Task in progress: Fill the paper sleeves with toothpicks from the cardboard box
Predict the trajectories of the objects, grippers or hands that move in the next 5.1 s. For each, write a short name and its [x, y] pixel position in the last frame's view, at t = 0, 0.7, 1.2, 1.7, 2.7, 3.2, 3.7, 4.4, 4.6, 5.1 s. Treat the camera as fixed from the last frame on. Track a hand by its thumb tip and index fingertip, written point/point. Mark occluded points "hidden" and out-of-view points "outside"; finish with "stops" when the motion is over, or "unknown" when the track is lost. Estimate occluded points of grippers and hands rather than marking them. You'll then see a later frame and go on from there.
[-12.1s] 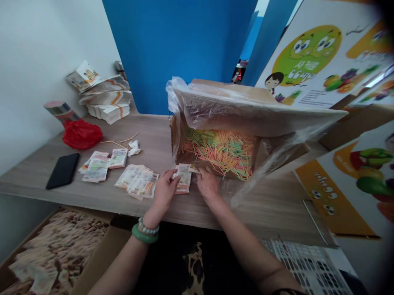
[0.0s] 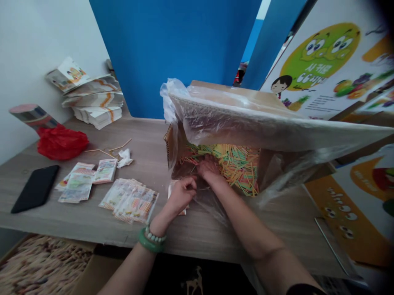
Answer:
small printed sleeve: [190, 195] [187, 184] [205, 168] [203, 163] [194, 181] [197, 185] [198, 188] [186, 188] [179, 189] [145, 202]
bunch of colored toothpicks: hidden [209, 152] hidden hidden [211, 166] [211, 171] [204, 172] hidden hidden hidden
left hand: [194, 192]/[194, 192] [191, 185]/[185, 182] [205, 170]/[208, 167] [204, 166]/[203, 166] [195, 182]/[192, 188] [201, 188]/[197, 192] [203, 181]/[202, 187] [184, 184]/[186, 183] [173, 193]/[176, 189] [149, 204]/[150, 205]
right hand: [200, 165]/[199, 161] [206, 157]/[206, 158] [198, 167]/[198, 167] unknown

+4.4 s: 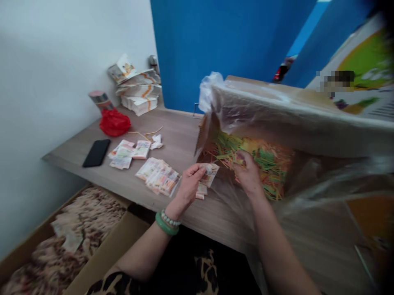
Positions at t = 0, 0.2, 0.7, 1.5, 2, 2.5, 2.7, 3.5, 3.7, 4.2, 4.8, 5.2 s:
small printed sleeve: [208, 174] [201, 173] [170, 179] [169, 179] [165, 185] stops
small printed sleeve: hidden hidden [197, 180] [206, 187] [224, 192] [220, 196] [220, 196] [220, 203] [221, 204] [218, 204] [226, 178] [224, 169]
left hand: [207, 169]/[209, 169] [197, 173]/[200, 171] [174, 181]/[175, 182] [180, 178]/[181, 175] [220, 186]/[223, 192] [221, 187]/[223, 190] [220, 187]/[222, 191] [221, 192]/[223, 196] [222, 194]/[223, 197] [219, 194]/[222, 196] [226, 173]/[227, 176] [228, 167]/[223, 168]
right hand: [227, 161]/[229, 153] [202, 179]/[199, 178] [198, 185]/[202, 184] [210, 183]/[205, 188] [225, 157]/[220, 153] [220, 153]/[218, 151] [222, 153]/[219, 151] [211, 168]/[209, 168] [214, 162]/[211, 160] [222, 152]/[221, 150] [220, 164]/[216, 162] [222, 164]/[220, 162]

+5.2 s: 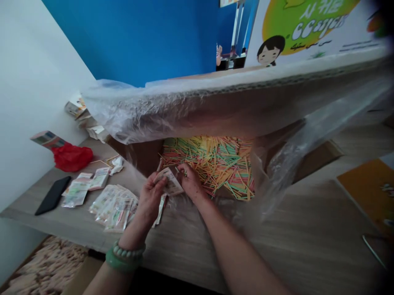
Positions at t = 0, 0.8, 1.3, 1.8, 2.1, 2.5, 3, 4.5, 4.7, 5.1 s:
small printed sleeve: [171, 182] [160, 198] [148, 226] [158, 232] [162, 231] [165, 216] [144, 209] [109, 208] stops
bunch of colored toothpicks: [182, 172] [180, 176] [171, 209] [143, 226] [154, 229] hidden hidden hidden hidden hidden
left hand: [171, 178]/[170, 180] [159, 196]/[164, 195] [154, 224]/[150, 234] [160, 235]/[152, 240] [163, 233]/[158, 238] [164, 217]/[169, 228] [155, 196]/[165, 196] [153, 205]/[150, 200] [152, 204]/[149, 197] [152, 205]/[155, 203]
right hand: [178, 174]/[175, 172] [176, 178]/[174, 174] [166, 196]/[174, 195] [139, 209]/[147, 209] [151, 213]/[157, 216] [155, 209]/[156, 214] [163, 195]/[166, 188] [188, 177]/[190, 175] [187, 170]/[195, 168] [191, 165]/[195, 164]

